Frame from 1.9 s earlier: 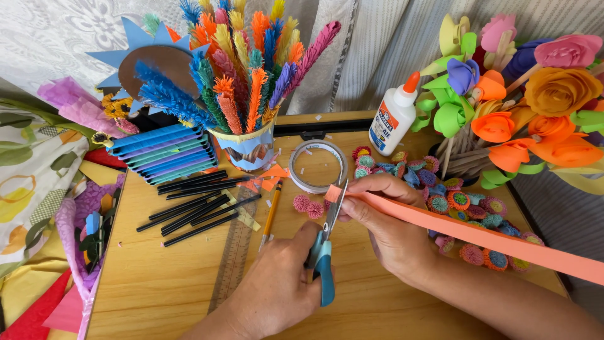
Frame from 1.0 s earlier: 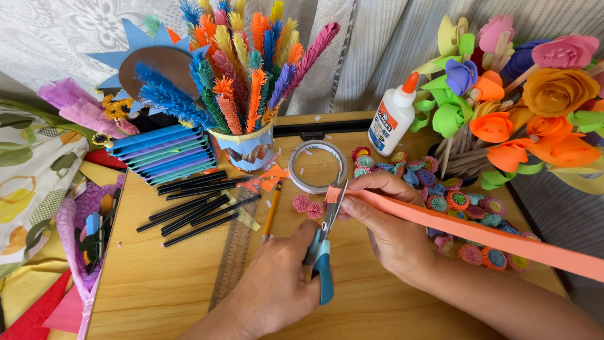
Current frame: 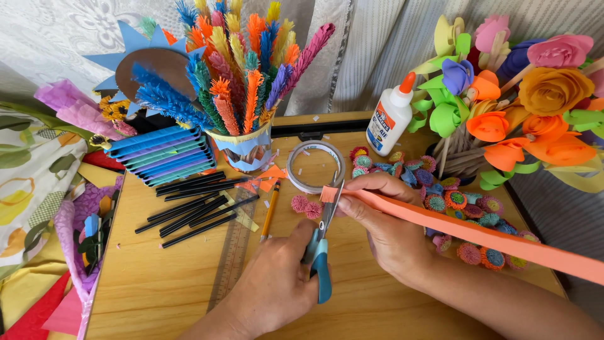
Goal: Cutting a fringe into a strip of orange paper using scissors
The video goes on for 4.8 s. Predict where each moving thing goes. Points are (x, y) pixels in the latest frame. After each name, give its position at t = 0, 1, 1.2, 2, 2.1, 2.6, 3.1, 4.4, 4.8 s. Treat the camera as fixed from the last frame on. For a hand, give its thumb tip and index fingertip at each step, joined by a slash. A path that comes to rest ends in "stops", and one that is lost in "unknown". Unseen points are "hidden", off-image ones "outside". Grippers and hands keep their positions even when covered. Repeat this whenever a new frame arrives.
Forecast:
left hand: (312, 272)/(313, 251) (319, 273)/(317, 252) (310, 275)/(316, 249) (321, 273)/(317, 255) (323, 272)/(317, 255) (319, 274)/(317, 255) (318, 273)/(316, 254) (316, 271)/(313, 252) (328, 270)/(319, 255)

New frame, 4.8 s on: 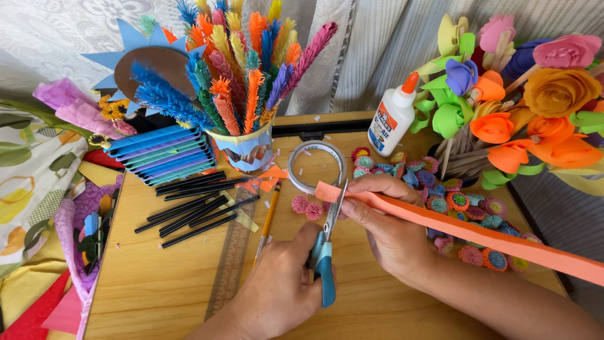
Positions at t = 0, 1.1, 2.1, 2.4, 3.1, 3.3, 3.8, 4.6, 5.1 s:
left hand: (329, 271)/(320, 256) (315, 273)/(318, 252) (309, 273)/(316, 244) (320, 275)/(318, 255) (310, 272)/(314, 241) (316, 275)/(316, 254) (319, 273)/(318, 254) (311, 272)/(312, 247) (316, 274)/(318, 249)

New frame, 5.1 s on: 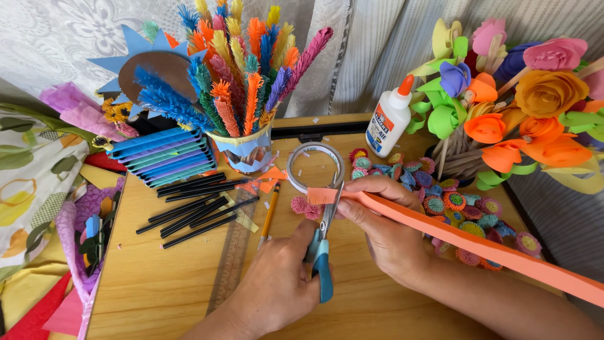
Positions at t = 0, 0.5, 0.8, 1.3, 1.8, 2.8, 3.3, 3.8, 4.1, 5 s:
scissors with teal handles: (322, 239) (322, 238) (322, 236) (320, 236) (322, 235) (323, 238) (315, 264) (316, 280) stops
long orange paper strip: (456, 236) (455, 233) (455, 233) (454, 231) (453, 229) (454, 229) (462, 202) (452, 215) (446, 226) (436, 239)
left hand: (315, 274)/(317, 249) (312, 271)/(312, 252) (311, 271)/(313, 247) (307, 270)/(314, 241) (308, 271)/(313, 243) (315, 272)/(314, 257) (281, 287)/(278, 278) (303, 302)/(288, 302) (281, 229)/(286, 214) (312, 236)/(311, 227)
right hand: (341, 205)/(347, 189) (340, 204)/(347, 189) (341, 202)/(348, 188) (342, 202)/(348, 186) (341, 202)/(348, 187) (340, 203)/(347, 188) (361, 171)/(367, 153) (350, 193)/(354, 178) (340, 209)/(343, 191) (323, 236)/(317, 220)

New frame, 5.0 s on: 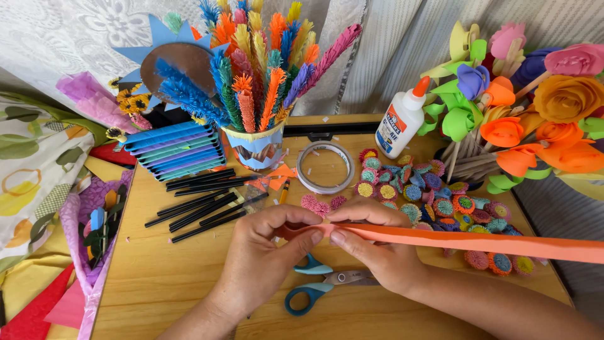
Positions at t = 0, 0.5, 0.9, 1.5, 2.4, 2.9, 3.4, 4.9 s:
scissors with teal handles: (327, 280) (327, 280) (327, 280) (327, 280) (326, 278) (324, 276) (328, 244) (330, 238)
long orange paper strip: (448, 240) (449, 233) (447, 227) (436, 230) (464, 222) (466, 219) (476, 207) (457, 233)
left hand: (322, 234)/(321, 225) (320, 231)/(319, 229) (318, 230)/(315, 230) (302, 222)/(298, 217) (308, 291)/(307, 271) (303, 279)/(305, 268) (315, 280)/(300, 257) (339, 272)/(330, 241)
right hand: (333, 234)/(328, 218) (332, 233)/(323, 225) (343, 230)/(330, 222) (363, 222)/(340, 210) (363, 186)/(359, 183) (366, 182)/(361, 176) (383, 167)/(379, 156) (355, 204)/(356, 194)

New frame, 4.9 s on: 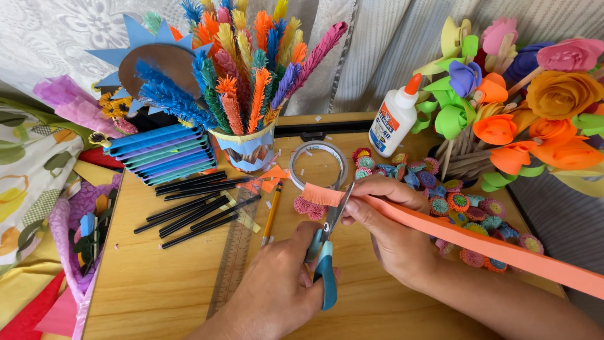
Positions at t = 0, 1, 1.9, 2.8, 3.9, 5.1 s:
left hand: (334, 275)/(325, 243) (319, 274)/(321, 254) (320, 273)/(318, 256) (316, 275)/(319, 258) (315, 273)/(314, 258) (311, 279)/(318, 259)

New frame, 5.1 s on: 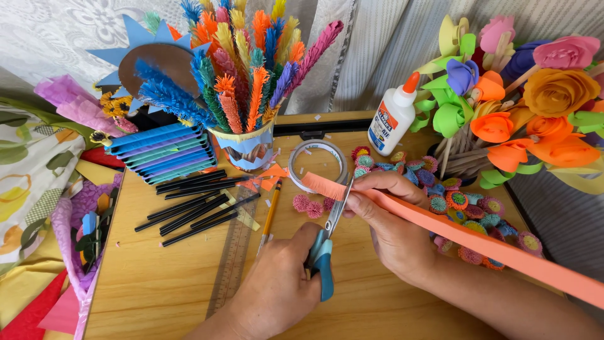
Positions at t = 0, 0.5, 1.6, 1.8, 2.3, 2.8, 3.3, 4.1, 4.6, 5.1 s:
left hand: (309, 277)/(317, 257) (311, 275)/(319, 253) (316, 274)/(319, 254) (307, 273)/(317, 246) (312, 271)/(314, 255) (319, 275)/(317, 258) (323, 272)/(314, 262) (314, 274)/(314, 256) (309, 272)/(312, 255) (318, 273)/(315, 259)

